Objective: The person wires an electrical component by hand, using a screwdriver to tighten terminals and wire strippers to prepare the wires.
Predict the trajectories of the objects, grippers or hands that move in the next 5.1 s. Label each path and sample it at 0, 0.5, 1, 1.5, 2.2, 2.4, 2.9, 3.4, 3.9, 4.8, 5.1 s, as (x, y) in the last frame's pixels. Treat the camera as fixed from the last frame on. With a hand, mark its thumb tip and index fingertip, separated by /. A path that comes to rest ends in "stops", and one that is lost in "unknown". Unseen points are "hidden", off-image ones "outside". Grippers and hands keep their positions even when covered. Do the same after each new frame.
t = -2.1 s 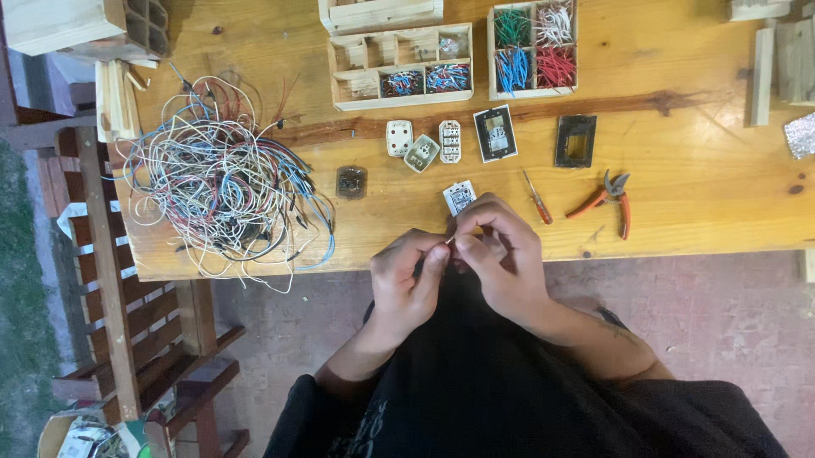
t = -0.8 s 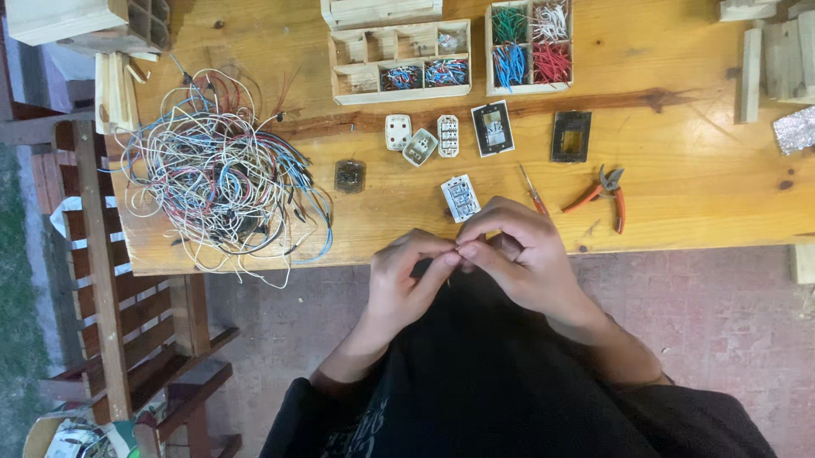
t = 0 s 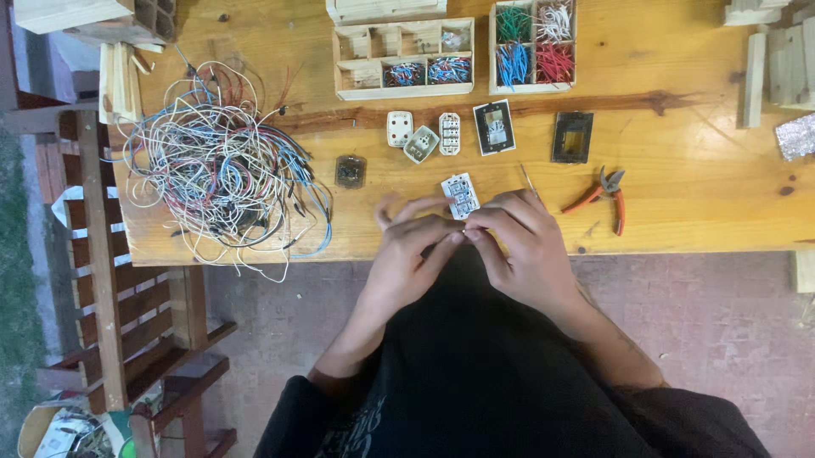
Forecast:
short white wire piece: (462, 232) (467, 231) (470, 224) (473, 207) (480, 209) (470, 212) (480, 220) (483, 214) (476, 215) (471, 234) (474, 234)
left hand: (460, 235)/(468, 231) (462, 234)/(471, 230) (463, 227)/(472, 232) (477, 227)/(474, 217) (474, 217)/(479, 211) (469, 214)/(472, 213) (473, 220)/(477, 217) (474, 213)/(473, 209) (476, 214)/(481, 216) (454, 237)/(462, 229) (451, 233)/(469, 218)
right hand: (476, 224)/(463, 224) (479, 225)/(468, 227) (483, 217)/(470, 222) (484, 216)/(471, 216) (494, 209)/(484, 213) (494, 219)/(494, 188) (489, 219)/(483, 220) (496, 211)/(490, 215) (485, 206)/(477, 194) (483, 240)/(472, 242) (482, 254)/(480, 256)

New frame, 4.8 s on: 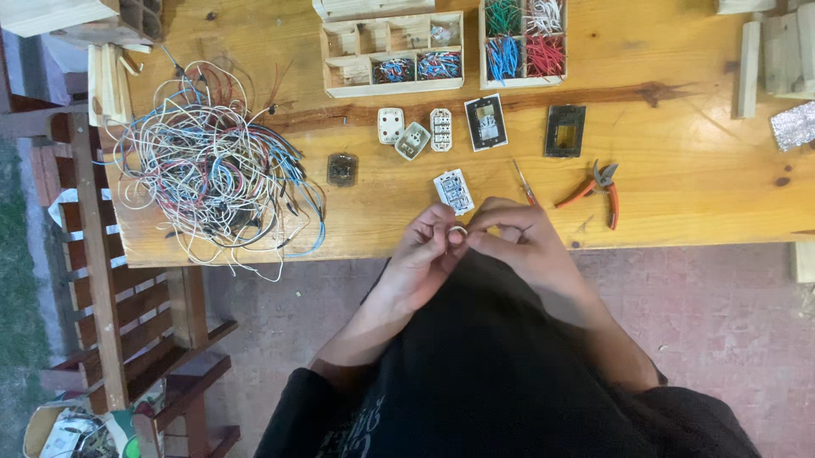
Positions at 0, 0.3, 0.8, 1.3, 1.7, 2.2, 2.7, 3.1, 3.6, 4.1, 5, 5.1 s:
short white wire piece: (458, 229) (461, 229) (473, 242) (484, 243) (490, 253) (543, 212) (555, 205) (533, 218) (522, 229) (516, 225) stops
white switch module with blue wires: (453, 192) (453, 192) (453, 192) (453, 192) (453, 192) (451, 192) (447, 188) (468, 225) stops
left hand: (441, 233)/(450, 224) (439, 228)/(458, 213) (465, 258)/(461, 233) (464, 245)/(470, 211) (470, 229)/(475, 207) (460, 217)/(438, 175) (459, 206)/(432, 174) (478, 271)/(446, 192) (483, 277)/(455, 189) (478, 272)/(458, 186) (474, 271)/(450, 184) (476, 273)/(450, 184)
right hand: (470, 235)/(459, 237) (469, 249)/(467, 251) (485, 256)/(487, 259) (494, 251)/(474, 240) (490, 267)/(479, 253) (531, 231)/(537, 201) (544, 217)/(551, 191) (522, 230)/(530, 202) (510, 243)/(517, 223) (504, 242)/(513, 219) stops

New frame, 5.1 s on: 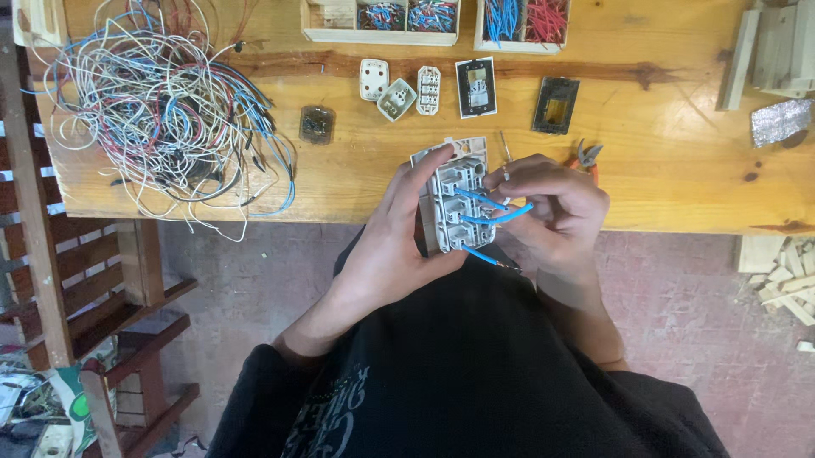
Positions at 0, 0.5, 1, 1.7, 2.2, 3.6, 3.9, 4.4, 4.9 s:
short white wire piece: (508, 196) (513, 209) (516, 212) hidden hidden hidden hidden hidden hidden
white switch module with blue wires: (456, 196) (463, 210) (468, 217) (468, 221) (469, 223) (471, 219) (470, 220) (471, 221) (469, 209)
left hand: (464, 247)/(446, 147) (470, 259)/(459, 159) (473, 262)/(463, 163) (480, 266)/(464, 178) (478, 269)/(464, 179) (483, 263)/(466, 173) (484, 263)/(464, 174) (483, 265)/(469, 175) (484, 253)/(464, 163)
right hand: (498, 213)/(505, 189) (502, 227)/(515, 204) (508, 227)/(522, 187) (503, 233)/(512, 217) (509, 239)/(513, 212) (512, 229)/(510, 206) (510, 228)/(510, 203) (505, 217)/(500, 203) (506, 209)/(495, 178)

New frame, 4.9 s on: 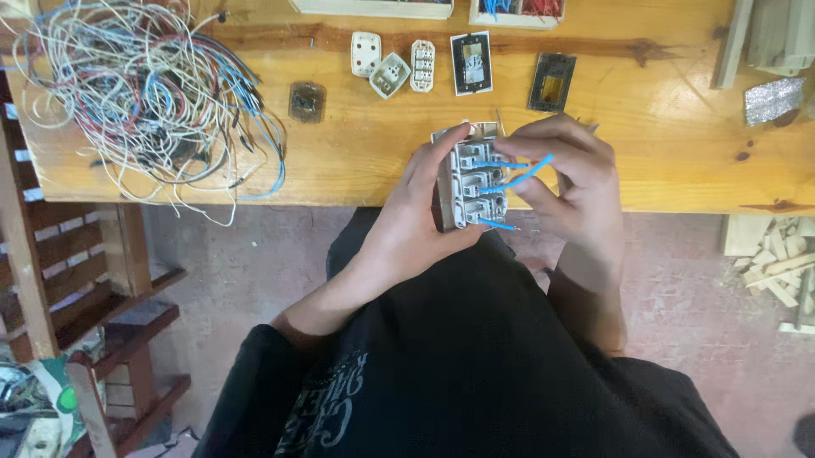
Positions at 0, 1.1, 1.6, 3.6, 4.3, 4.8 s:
white switch module with blue wires: (471, 178) (414, 153) (447, 136) (512, 66) stops
black faceplate with open slot: (551, 83) (551, 83) (551, 83) (551, 83) (552, 83) (582, 122)
left hand: (486, 224)/(467, 129) (420, 186)/(395, 121) (458, 167)/(438, 117) (463, 95)/(474, 57) (496, 156)/(500, 135) (556, 130)/(558, 110)
right hand: (510, 176)/(499, 145) (459, 162)/(454, 143) (464, 155)/(467, 145) unknown

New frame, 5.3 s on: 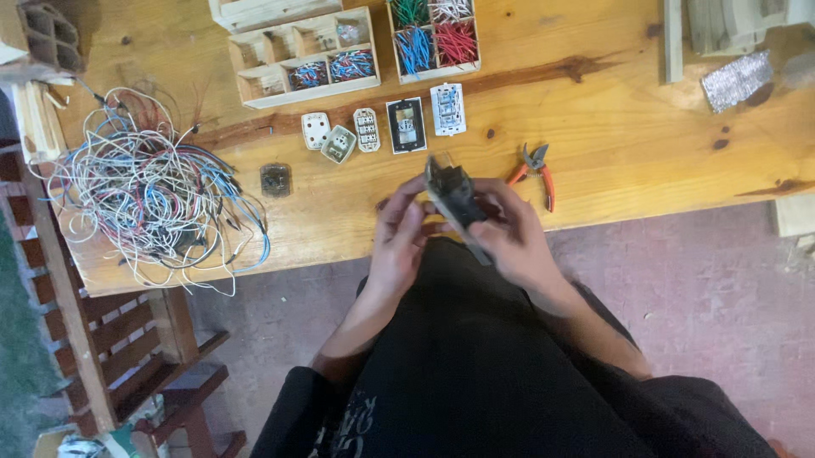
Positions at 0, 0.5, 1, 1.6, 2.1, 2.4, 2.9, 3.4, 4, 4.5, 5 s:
black faceplate with open slot: (458, 210) (419, 219) (347, 237) (341, 230) (379, 229) (408, 210) (428, 202) (398, 210) (375, 212) (376, 217) (467, 180)
left hand: (412, 206)/(429, 178) (392, 223)/(393, 200) (334, 231)/(333, 203) (322, 223)/(340, 219) (360, 223)/(376, 216) (327, 302)/(309, 281) (355, 362)/(342, 347) (323, 326)/(314, 315) (334, 199)/(370, 195) (337, 199)/(373, 200) (413, 199)/(423, 198)
right hand: (460, 235)/(459, 192) (438, 220)/(418, 234) (357, 246)/(337, 251) (328, 257)/(360, 224) (373, 256)/(404, 220) (396, 236)/(435, 194) (463, 207)/(422, 188) (405, 238)/(426, 183) (363, 243)/(402, 197) (369, 242)/(397, 200) (457, 190)/(487, 166)

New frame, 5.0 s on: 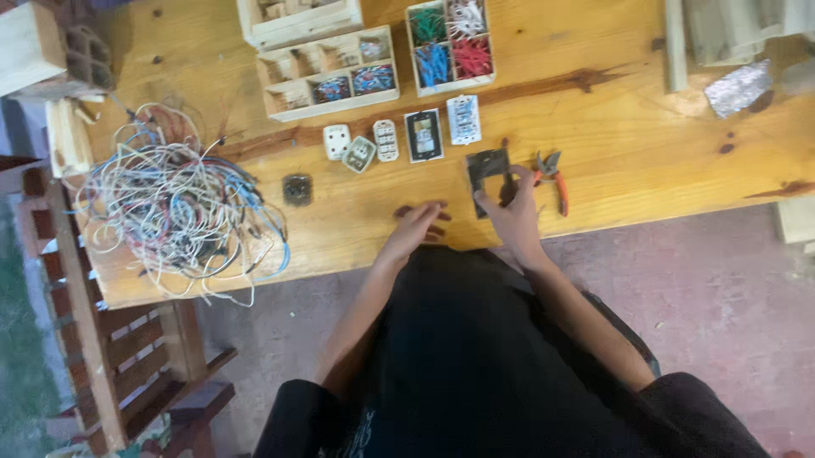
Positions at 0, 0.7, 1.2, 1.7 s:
black faceplate with open slot: (492, 183) (549, 44) (537, 25) (534, 29)
left hand: (437, 203)/(445, 204) (475, 222)/(476, 228) (476, 223)/(475, 226) (471, 211)/(465, 211)
right hand: (481, 194)/(509, 170) (537, 53)/(560, 47) (522, 37)/(559, 27) (480, 189)/(484, 184)

